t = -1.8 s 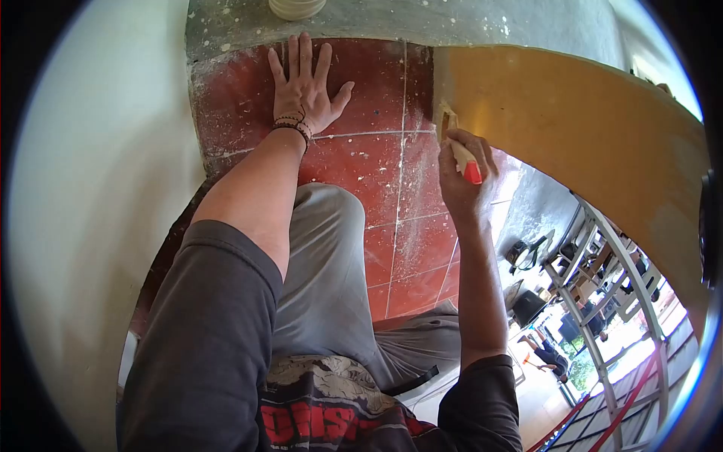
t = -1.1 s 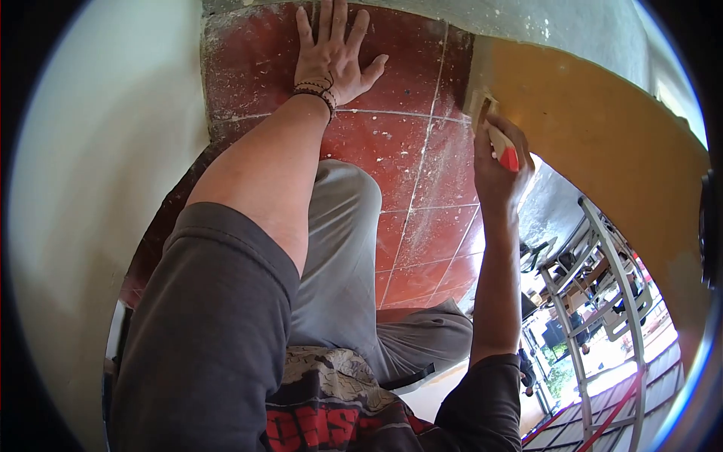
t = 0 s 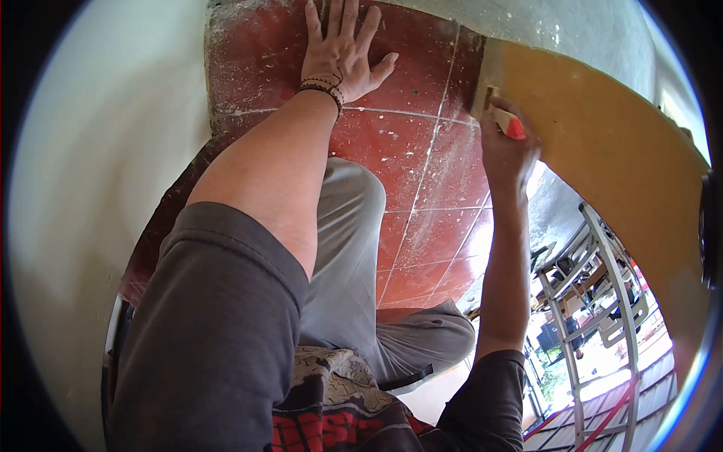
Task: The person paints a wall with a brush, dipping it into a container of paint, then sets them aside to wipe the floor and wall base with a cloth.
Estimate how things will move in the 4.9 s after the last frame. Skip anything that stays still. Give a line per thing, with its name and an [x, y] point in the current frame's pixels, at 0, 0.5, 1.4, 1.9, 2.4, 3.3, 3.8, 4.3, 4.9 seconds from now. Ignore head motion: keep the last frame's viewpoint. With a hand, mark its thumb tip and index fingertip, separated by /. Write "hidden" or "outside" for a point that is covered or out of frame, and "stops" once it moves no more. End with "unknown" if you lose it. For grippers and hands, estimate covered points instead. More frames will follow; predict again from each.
wooden paintbrush with red-tipped handle: [498, 112] [496, 96] [495, 76] [510, 64] [516, 44] [466, 37] [471, 33] [476, 36] [472, 48]
right hand: [494, 112]/[497, 101] [492, 96]/[496, 85] [493, 72]/[498, 62] [499, 56]/[506, 48] [506, 41]/[512, 32] [451, 56]/[454, 33] [455, 51]/[459, 28] [458, 52]/[466, 35] [458, 65]/[465, 45]

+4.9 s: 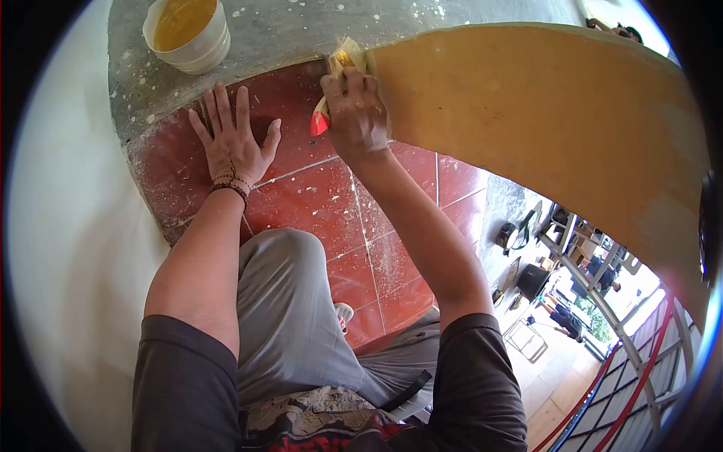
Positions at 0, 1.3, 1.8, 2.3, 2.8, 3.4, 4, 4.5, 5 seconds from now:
wooden paintbrush with red-tipped handle: [337, 79] [305, 84] [339, 89] [333, 64] [336, 79] [356, 130] [345, 130] [339, 134] [346, 114]
right hand: [333, 101]/[327, 80] [297, 108]/[301, 91] [329, 108]/[334, 99] [323, 82]/[329, 75] [324, 100]/[330, 89] [346, 148]/[355, 139] [330, 150]/[335, 137] [322, 160]/[330, 146] [331, 139]/[335, 126]

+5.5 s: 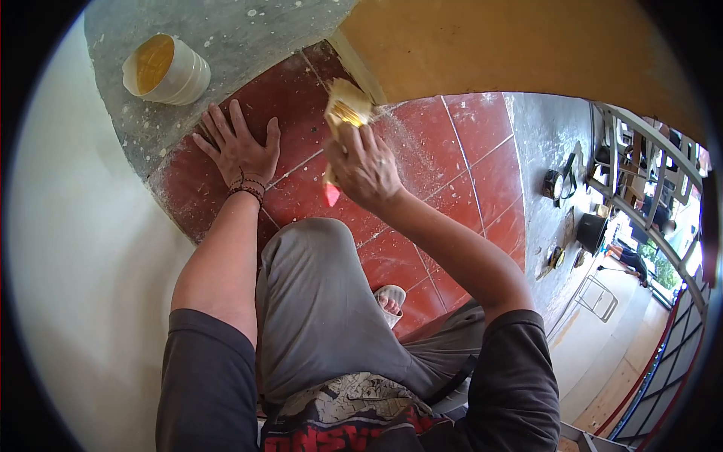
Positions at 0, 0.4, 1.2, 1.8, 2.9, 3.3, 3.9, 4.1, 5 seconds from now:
wooden paintbrush with red-tipped handle: [342, 129] [350, 121] [166, 48] [174, 53] stops
right hand: [333, 161]/[335, 145] [337, 144]/[341, 131] [158, 49]/[178, 32] [197, 86]/[205, 95] [419, 347]/[418, 329] [431, 338]/[425, 311] [434, 339]/[432, 305] [439, 337]/[435, 303] [436, 343]/[437, 299]

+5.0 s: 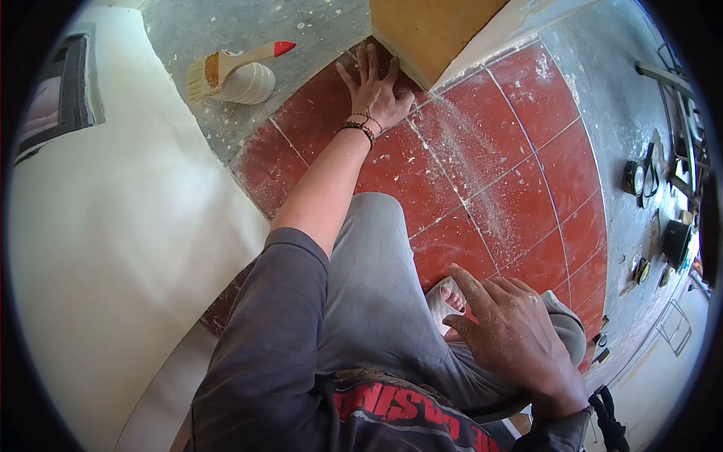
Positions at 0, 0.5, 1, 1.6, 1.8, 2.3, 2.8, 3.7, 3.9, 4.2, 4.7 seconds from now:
left hand: [408, 93]/[394, 57] [416, 104]/[404, 68] [423, 114]/[413, 76] [433, 123]/[422, 85] [433, 126]/[423, 92] [333, 154]/[391, 125] [410, 159]/[390, 122] unknown
right hand: [456, 321]/[463, 269] [459, 327]/[467, 272] [461, 340]/[470, 279] [461, 352]/[472, 284] [465, 348]/[482, 277] [462, 406]/[480, 360] [422, 440]/[434, 425] [486, 397]/[499, 345] [491, 387]/[503, 334] [491, 386]/[508, 328] [491, 391]/[512, 329]

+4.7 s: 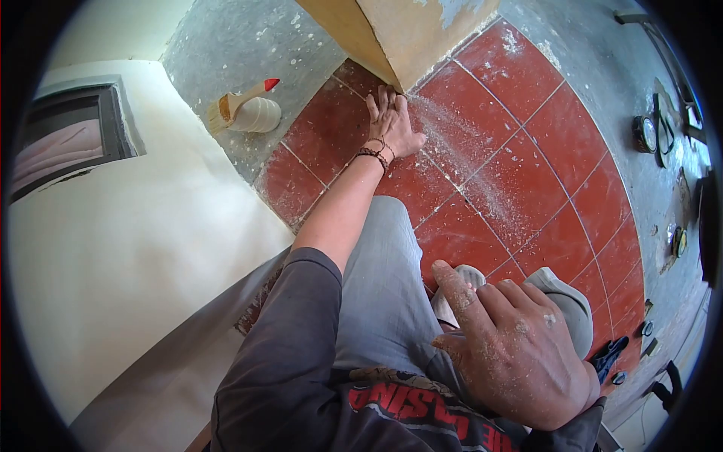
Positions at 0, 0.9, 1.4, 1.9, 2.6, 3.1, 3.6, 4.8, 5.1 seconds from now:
wooden paintbrush with red-tipped handle: [238, 102] [238, 102] [238, 102] [238, 102] [238, 102] [238, 102] [238, 102] [305, 66] [277, 60]
left hand: [418, 132]/[399, 98] [429, 139]/[412, 102] [278, 177]/[327, 151] [292, 208]/[296, 204] [219, 205]/[298, 149] [291, 220]/[312, 200] [361, 197]/[309, 168] [333, 152]/[303, 141] [335, 151]/[303, 139]
right hand: [448, 348]/[445, 265] [455, 336]/[462, 251] [426, 354]/[436, 284] [386, 354]/[403, 321] [375, 217]/[399, 145] [290, 152]/[300, 116] [255, 86]/[260, 92] [297, 80]/[303, 72] [276, 74]/[281, 63]

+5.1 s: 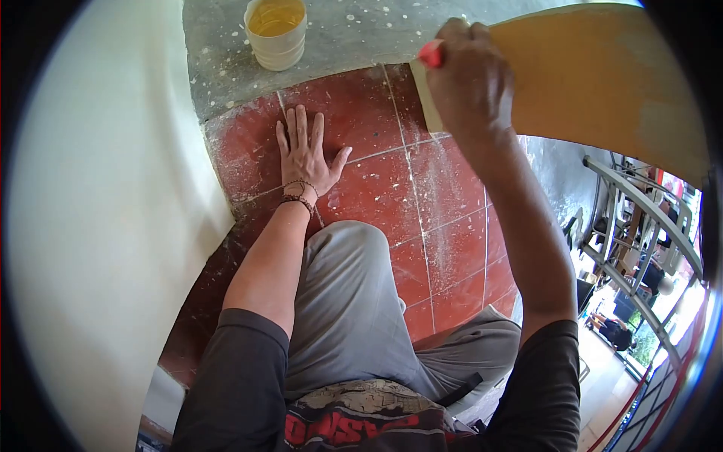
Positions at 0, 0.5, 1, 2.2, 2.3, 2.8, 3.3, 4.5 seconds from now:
wooden paintbrush with red-tipped handle: [447, 51] [388, 70] [430, 84] [462, 45] [490, 40] [430, 66] [385, 75] [493, 226]
right hand: [418, 52]/[429, 47] [381, 67]/[391, 59] [406, 95]/[417, 87] [435, 50]/[443, 42] [456, 48]/[464, 39] [408, 76]/[410, 70] [385, 79]/[386, 77] [499, 206]/[488, 196]

